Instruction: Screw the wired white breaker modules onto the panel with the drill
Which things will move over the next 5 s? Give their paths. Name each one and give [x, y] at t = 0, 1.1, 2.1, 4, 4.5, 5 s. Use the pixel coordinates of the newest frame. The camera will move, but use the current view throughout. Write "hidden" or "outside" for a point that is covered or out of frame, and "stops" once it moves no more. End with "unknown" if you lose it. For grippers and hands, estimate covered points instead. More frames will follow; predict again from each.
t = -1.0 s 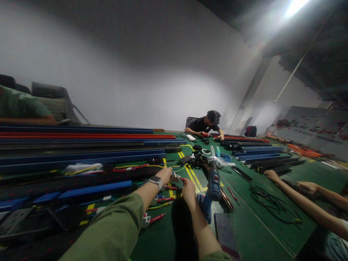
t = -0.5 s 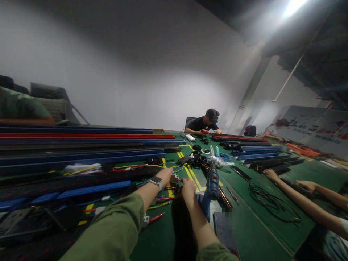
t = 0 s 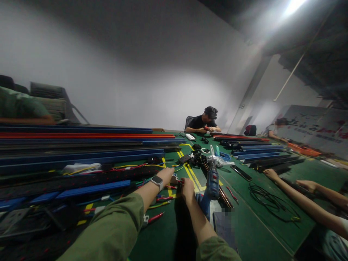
blue cordless drill: [211, 187] hidden [195, 197] stops

